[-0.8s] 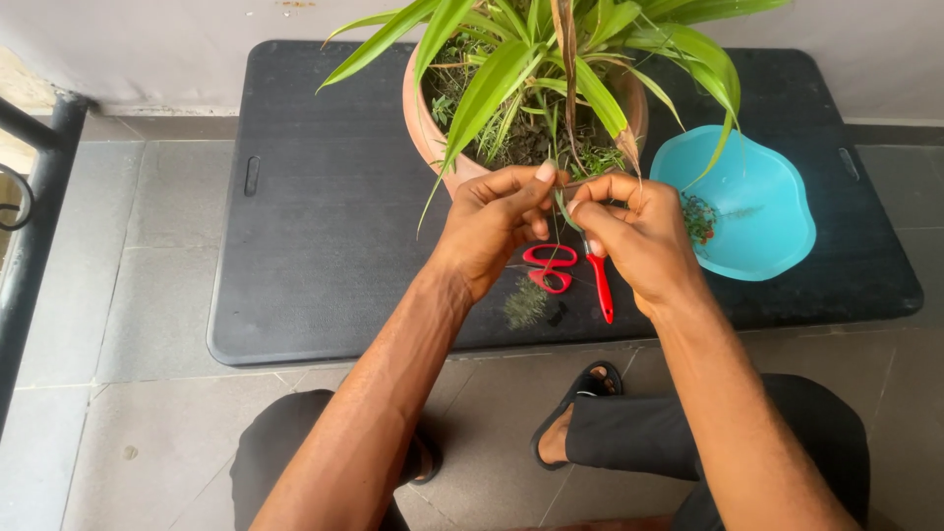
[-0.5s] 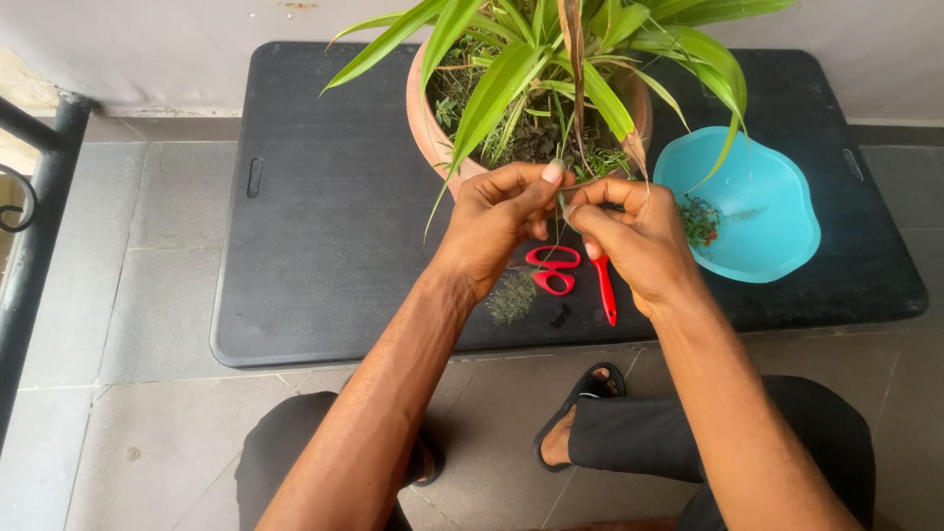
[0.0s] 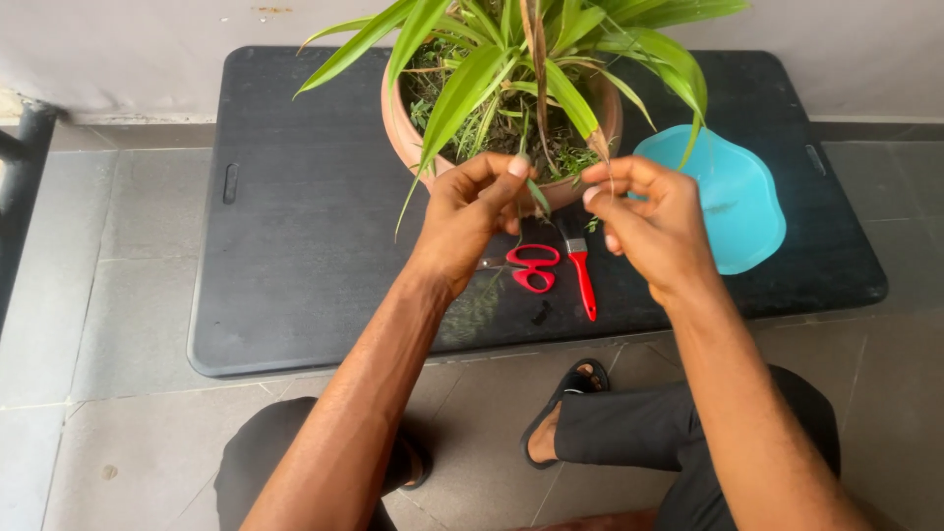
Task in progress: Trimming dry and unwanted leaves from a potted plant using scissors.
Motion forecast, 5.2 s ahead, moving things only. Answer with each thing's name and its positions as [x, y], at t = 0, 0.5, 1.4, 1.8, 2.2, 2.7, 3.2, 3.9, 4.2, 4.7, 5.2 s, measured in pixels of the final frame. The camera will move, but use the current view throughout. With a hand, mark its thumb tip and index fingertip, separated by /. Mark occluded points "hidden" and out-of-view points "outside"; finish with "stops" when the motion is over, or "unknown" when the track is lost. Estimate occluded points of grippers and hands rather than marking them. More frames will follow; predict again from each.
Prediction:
left hand: [519, 164]/[532, 181] [507, 178]/[517, 193] [516, 184]/[526, 203] [503, 175]/[515, 188] [499, 174]/[511, 185] [499, 174]/[509, 185] [500, 171]/[510, 178] [508, 171]/[516, 176] [505, 167]/[513, 179] [498, 170]/[507, 181] [493, 176]/[502, 186]
right hand: [587, 199]/[582, 183] [571, 175]/[579, 169] [553, 166]/[563, 170] [551, 147]/[556, 152] [558, 164]/[566, 170] [552, 163]/[555, 151] [547, 164]/[552, 152] [525, 180]/[532, 168] [546, 161]/[540, 135] [531, 164]/[532, 156] [508, 174]/[505, 165]

